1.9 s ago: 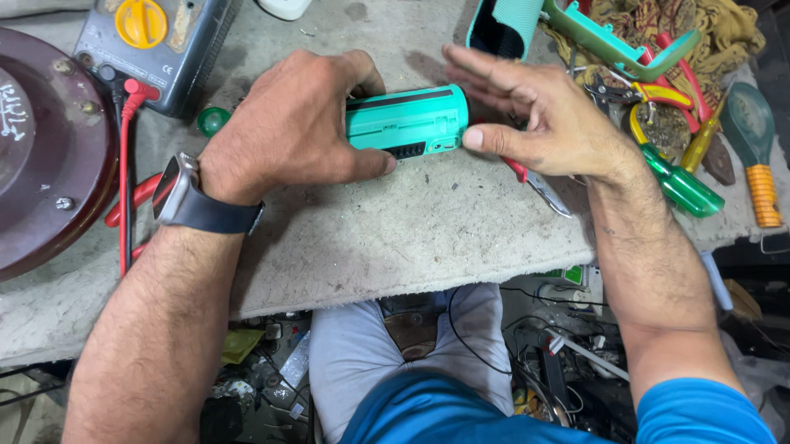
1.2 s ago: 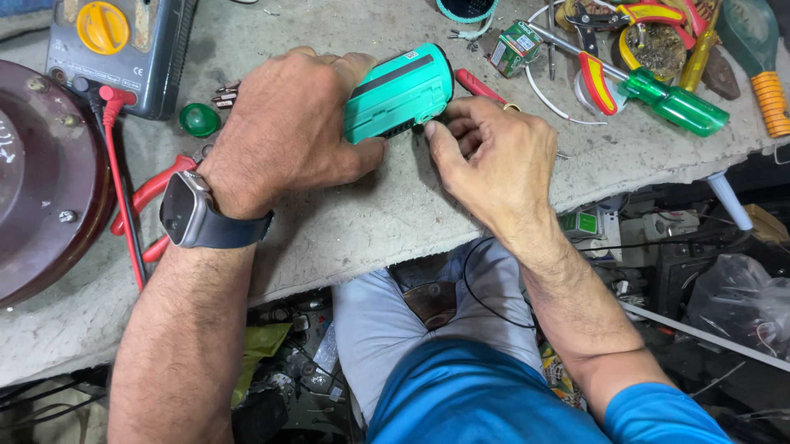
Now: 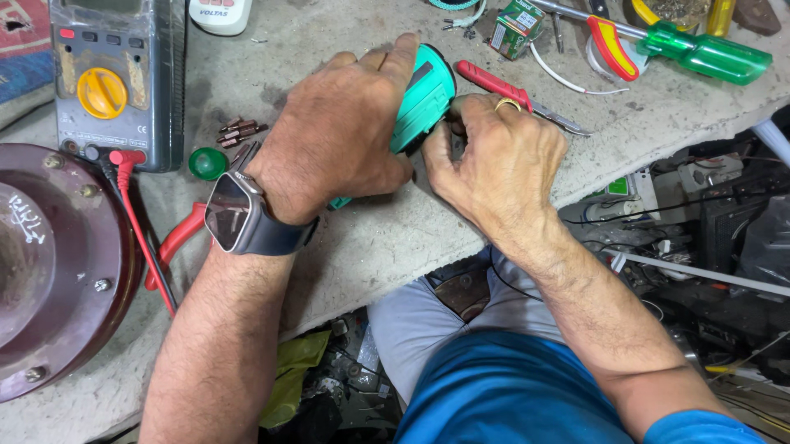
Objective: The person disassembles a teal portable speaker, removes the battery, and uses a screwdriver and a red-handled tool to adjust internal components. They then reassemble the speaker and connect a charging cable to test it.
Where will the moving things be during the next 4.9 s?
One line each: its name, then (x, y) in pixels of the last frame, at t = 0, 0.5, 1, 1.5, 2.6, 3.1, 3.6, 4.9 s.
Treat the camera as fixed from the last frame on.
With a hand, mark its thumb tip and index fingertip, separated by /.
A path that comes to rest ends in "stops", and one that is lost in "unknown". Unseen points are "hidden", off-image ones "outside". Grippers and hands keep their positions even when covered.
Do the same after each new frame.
teal portable speaker: (393, 121) (405, 117) (413, 114) (379, 120) hidden hidden (363, 128) (388, 146)
black charging cable: (506, 284) (506, 284) (506, 284) (506, 284) (506, 284) (506, 284) (525, 300) (457, 162)
left hand: (384, 157)/(405, 30) (387, 167)/(401, 36) (393, 169)/(401, 36) (383, 165)/(403, 53) unknown
right hand: (435, 129)/(458, 118) (437, 128)/(463, 125) (441, 129)/(466, 131) (484, 143)/(487, 115) (610, 245)/(605, 245) (573, 271)/(579, 275) (557, 260)/(549, 244) (466, 153)/(476, 143)

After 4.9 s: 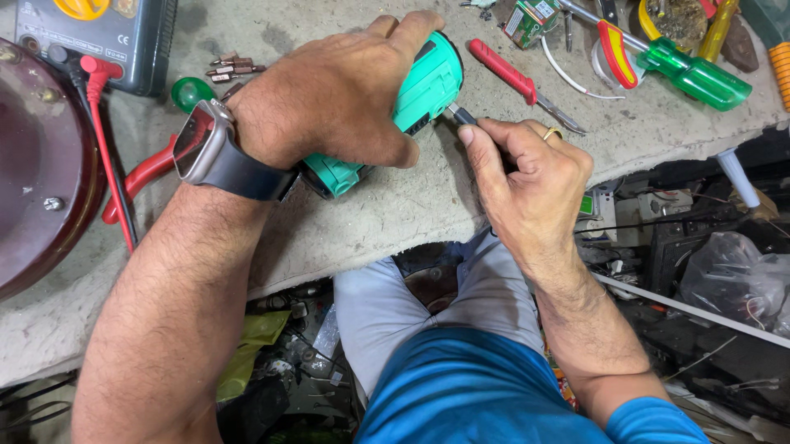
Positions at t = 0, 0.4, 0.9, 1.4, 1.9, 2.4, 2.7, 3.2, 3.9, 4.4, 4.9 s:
black charging cable: (472, 125) (474, 125) (472, 125) (458, 109) (460, 112) (472, 118) (519, 172) (479, 119) (515, 176) (521, 185) (534, 214)
left hand: (400, 157)/(428, 13) (395, 157)/(428, 18) (400, 156)/(422, 15) (397, 155)/(414, 18) (396, 155)/(416, 12) (392, 160)/(413, 12) (390, 160)/(415, 10) (403, 157)/(416, 13) (415, 120)/(416, 17) (415, 108)/(397, 34) (418, 110)/(405, 35)
right hand: (467, 132)/(479, 124) (459, 128)/(473, 125) (446, 131)/(463, 119) (453, 129)/(466, 108) (451, 127)/(462, 102) (470, 131)/(476, 101) (481, 111)/(475, 104) (474, 125)/(476, 110) (467, 110)/(447, 102) (459, 108)/(438, 110) (453, 117)/(435, 109)

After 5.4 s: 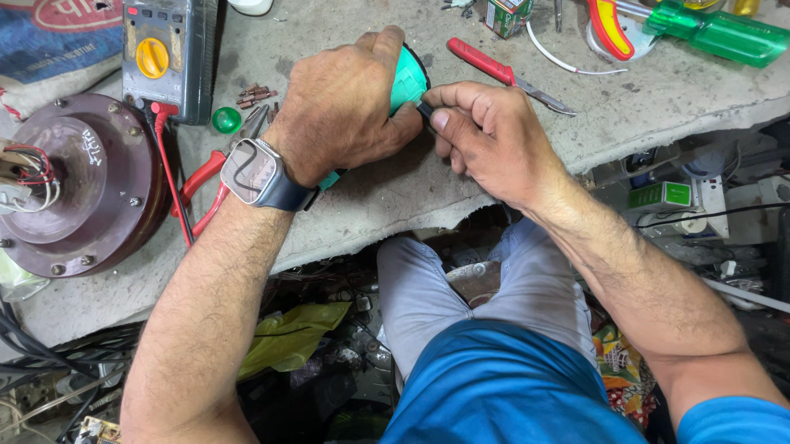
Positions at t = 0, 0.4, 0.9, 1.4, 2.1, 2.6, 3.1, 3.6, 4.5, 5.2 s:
teal portable speaker: (377, 113) (378, 112) (362, 112) (356, 112) (351, 109) (350, 110) (346, 107) (343, 106) (352, 103) (353, 102)
black charging cable: (427, 111) (426, 113) (522, 168) (526, 187) (527, 183) (523, 196) (541, 176) (586, 81) (525, 80) (470, 101)
left hand: (407, 110)/(387, 47) (407, 107)/(387, 47) (396, 92)/(383, 41) (377, 79)/(391, 34) (370, 71)/(384, 42) (370, 74)/(382, 43) (364, 67)/(371, 27) (357, 53)/(377, 34) (363, 49)/(376, 39) (363, 49)/(375, 39)
right hand: (435, 117)/(420, 104) (433, 130)/(420, 102) (499, 97)/(493, 80) (492, 114)/(495, 90) (495, 118)/(501, 93) (488, 126)/(491, 104) (516, 87)/(522, 64) outside (415, 25)/(410, 16) (397, 49)/(388, 44)

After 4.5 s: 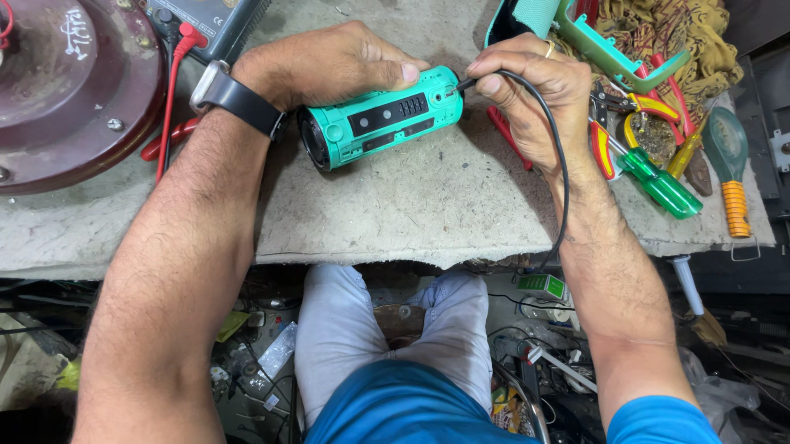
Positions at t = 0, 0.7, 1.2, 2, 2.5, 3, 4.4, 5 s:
black charging cable: (563, 166) (517, 166) (521, 174) stops
left hand: (422, 79)/(425, 74) (420, 78)/(423, 74) (420, 81)/(425, 75) (416, 81)/(423, 71) (416, 80)/(423, 71) (416, 81)/(422, 72) (405, 87)/(420, 77) (410, 85)/(421, 76)
right hand: (475, 81)/(473, 71) (454, 93)/(453, 86) (568, 67)/(638, 1) (644, 45)/(658, 40) (643, 45)/(652, 45) (643, 45)/(653, 45) (605, 60)/(619, 47) (563, 72)/(574, 53)

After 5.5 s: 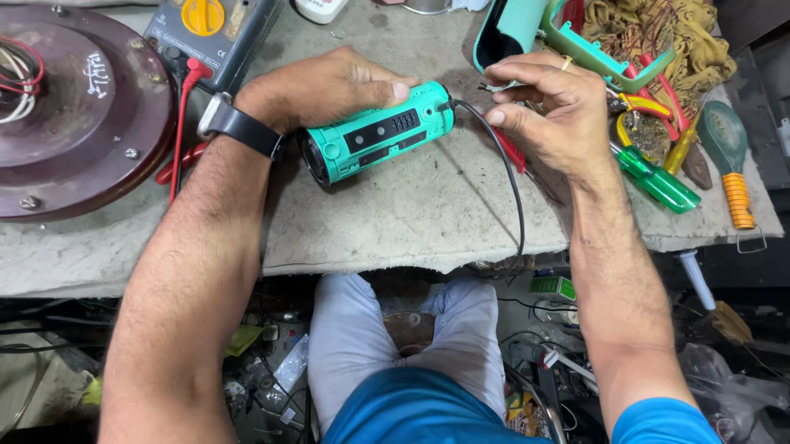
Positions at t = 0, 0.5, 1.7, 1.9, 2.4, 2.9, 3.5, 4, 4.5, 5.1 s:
black charging cable: (512, 176) (510, 177) (507, 172) (507, 173) (505, 171) (506, 174) (597, 169) (503, 370) (460, 336) (424, 352)
left hand: (411, 97)/(419, 86) (409, 99)/(420, 97) (427, 109)/(414, 111) (426, 114)/(418, 106) (428, 116)/(422, 90) (426, 115)/(418, 94) (424, 103)/(423, 91) (415, 122)/(411, 108) (417, 126)/(421, 112) (423, 112)/(423, 114)
right hand: (492, 116)/(495, 74) (452, 117)/(447, 88) (448, 123)/(445, 92) (448, 119)/(446, 94) (448, 115)/(450, 98) (459, 106)/(461, 98) (606, 67)/(612, 44) (499, 346)/(489, 334) (469, 370)/(446, 336) (432, 353)/(409, 331)

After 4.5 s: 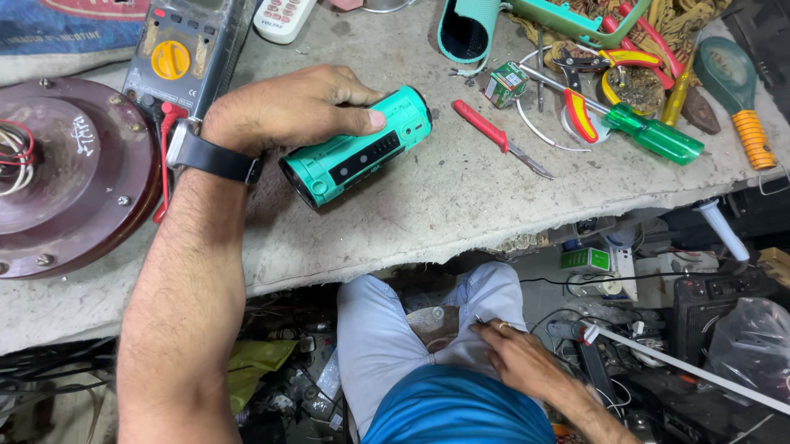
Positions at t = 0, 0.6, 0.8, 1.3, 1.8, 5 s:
teal portable speaker: (357, 148) (354, 144) (353, 144) (353, 144) (330, 140) hidden
black charging cable: (481, 323) (446, 344) (445, 343) (443, 339) (636, 239) (514, 262)
left hand: (389, 126)/(395, 111) (390, 112)/(396, 113) (393, 109)/(397, 109) (390, 110)/(393, 108) (360, 105)/(375, 107) unknown
right hand: (495, 356)/(468, 326) (455, 344)/(430, 325) (450, 335)/(440, 322) (441, 319)/(451, 318) (636, 257)/(630, 237) (487, 256)/(497, 253)

